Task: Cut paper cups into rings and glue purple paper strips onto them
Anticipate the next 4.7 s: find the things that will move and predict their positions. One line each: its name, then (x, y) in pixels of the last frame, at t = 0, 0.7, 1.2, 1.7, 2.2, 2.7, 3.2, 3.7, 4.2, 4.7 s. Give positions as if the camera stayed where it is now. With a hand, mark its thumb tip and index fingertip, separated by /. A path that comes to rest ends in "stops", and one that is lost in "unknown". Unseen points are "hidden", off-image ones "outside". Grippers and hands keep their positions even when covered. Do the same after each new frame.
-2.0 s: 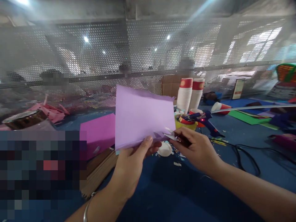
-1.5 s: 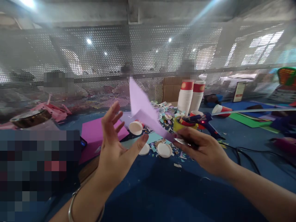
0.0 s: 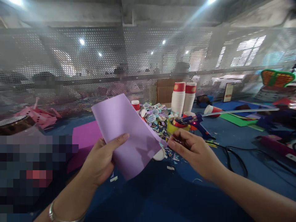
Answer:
light purple paper sheet: (126, 136) (121, 129) (135, 140) (143, 145) (144, 143) (143, 142) (144, 144) (142, 144) (150, 150) (152, 152)
left hand: (130, 133)/(128, 125) (126, 131)/(122, 120) (136, 137)/(133, 131) (143, 142)/(144, 137) (143, 142)/(142, 135) (142, 142)/(141, 135) (143, 143)/(143, 137) (143, 142)/(142, 135) (148, 146)/(149, 141) (150, 148)/(151, 143)
right hand: (166, 140)/(171, 146) (166, 141)/(171, 153) (168, 140)/(172, 151) (170, 136)/(168, 146) (173, 137)/(168, 141) (175, 136)/(169, 138) (172, 138)/(166, 142) (170, 138)/(165, 147) (170, 138)/(162, 142) (171, 136)/(165, 140)

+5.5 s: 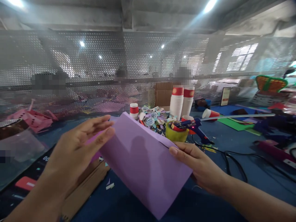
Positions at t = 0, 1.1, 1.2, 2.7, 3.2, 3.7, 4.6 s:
light purple paper sheet: (144, 163) hidden hidden (160, 184) (160, 185) (164, 188) (170, 192)
small dark scissors: (167, 147) (166, 151) (165, 152) (162, 156) (162, 155) (161, 157) (160, 159)
right hand: (169, 148)/(165, 158) (168, 152)/(170, 163) (168, 153)/(170, 164) (165, 156)/(171, 172) (164, 156)/(172, 171) (165, 157)/(175, 171) (162, 161)/(170, 173)

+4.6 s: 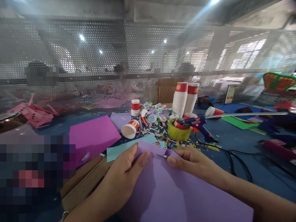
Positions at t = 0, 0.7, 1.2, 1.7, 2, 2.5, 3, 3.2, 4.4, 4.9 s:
light purple paper sheet: (176, 192) (179, 195) (179, 197) (179, 200) (181, 201) (180, 198) (181, 201) (182, 202) (170, 207) (114, 120)
purple paper strip: hidden hidden hidden hidden hidden hidden hidden hidden (152, 147) (151, 153)
left hand: (150, 151)/(147, 162) (154, 156)/(155, 161) (156, 157)/(157, 161) (160, 159)/(165, 159) (161, 160)/(168, 157) (161, 160)/(164, 174) unknown
right hand: (167, 160)/(174, 172) (168, 159)/(172, 171) (166, 161)/(174, 172) (164, 165)/(170, 172) (164, 164)/(170, 172) (166, 163)/(172, 174) (164, 167)/(172, 174) (163, 167)/(171, 174) (161, 160)/(168, 173) (159, 169)/(176, 174)

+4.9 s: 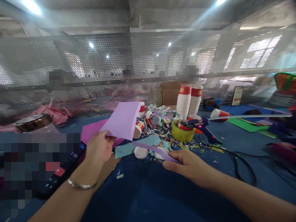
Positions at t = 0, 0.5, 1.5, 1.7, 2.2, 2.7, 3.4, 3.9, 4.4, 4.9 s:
light purple paper sheet: (123, 120) (115, 122) stops
purple paper strip: (155, 150) (152, 156) (153, 156) (154, 155) (165, 153) (168, 152) (170, 155) (170, 159) (168, 170) (166, 169)
right hand: (162, 163)/(178, 169) (162, 167)/(178, 171) (165, 168)/(156, 159) (164, 165)/(158, 168) (165, 150)/(167, 156) (166, 152)/(172, 151) (165, 151)/(170, 146) (167, 148)/(168, 139) (164, 154)/(165, 145) (166, 149)/(166, 155)

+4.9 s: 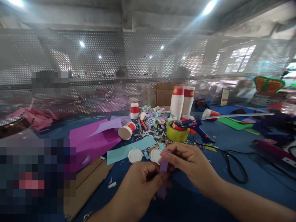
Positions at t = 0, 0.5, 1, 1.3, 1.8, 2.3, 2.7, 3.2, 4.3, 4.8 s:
purple paper strip: (163, 176) (164, 169) (172, 179) (171, 177) (164, 181) (149, 165) (145, 156) (151, 159) (166, 175) (154, 175)
small dark scissors: hidden hidden hidden hidden hidden (163, 164) (162, 154) (163, 155) (160, 155) (162, 150)
left hand: (170, 173)/(171, 187) (169, 184)/(164, 196) (180, 202)/(173, 216) (178, 203)/outside (170, 171)/(163, 174) (153, 153)/(151, 158) (146, 146)/(146, 152) (154, 150)/(149, 159) (169, 165)/(165, 171) (163, 163)/(158, 168)
right hand: (162, 153)/(162, 160) (163, 149)/(164, 156) (165, 152)/(168, 160) (168, 148)/(172, 160) (162, 151)/(165, 164) (168, 172)/(166, 174) (165, 158)/(167, 162) (160, 158)/(156, 151) (161, 155)/(162, 164) (161, 151)/(162, 155)

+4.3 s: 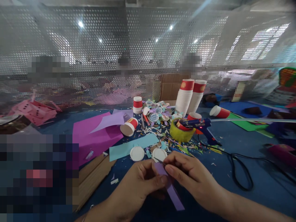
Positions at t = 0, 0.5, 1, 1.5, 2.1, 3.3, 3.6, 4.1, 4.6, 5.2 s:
purple paper strip: (169, 186) (156, 185) (152, 167) (150, 169) (151, 165) (170, 204) (160, 176) (143, 159) (142, 159) (150, 168)
small dark scissors: (164, 164) (165, 158) (167, 161) (167, 163) (171, 158) (180, 156) (173, 161) (175, 177) (174, 181) (171, 191)
left hand: (173, 177)/(167, 181) (167, 173)/(161, 176) (159, 166)/(156, 174) (157, 169)/(156, 177) (157, 167)/(153, 175) (180, 199)/(178, 196) (164, 170)/(166, 170) (147, 153)/(148, 151) (146, 152)/(147, 151) (155, 161)/(156, 163)
right hand: (164, 165)/(165, 173) (165, 160)/(165, 162) (167, 166)/(168, 167) (166, 166)/(168, 169) (170, 156)/(170, 163) (172, 161)/(179, 167) (169, 166)/(171, 168) (165, 187)/(168, 180) (166, 191)/(168, 182) (163, 204)/(166, 191)

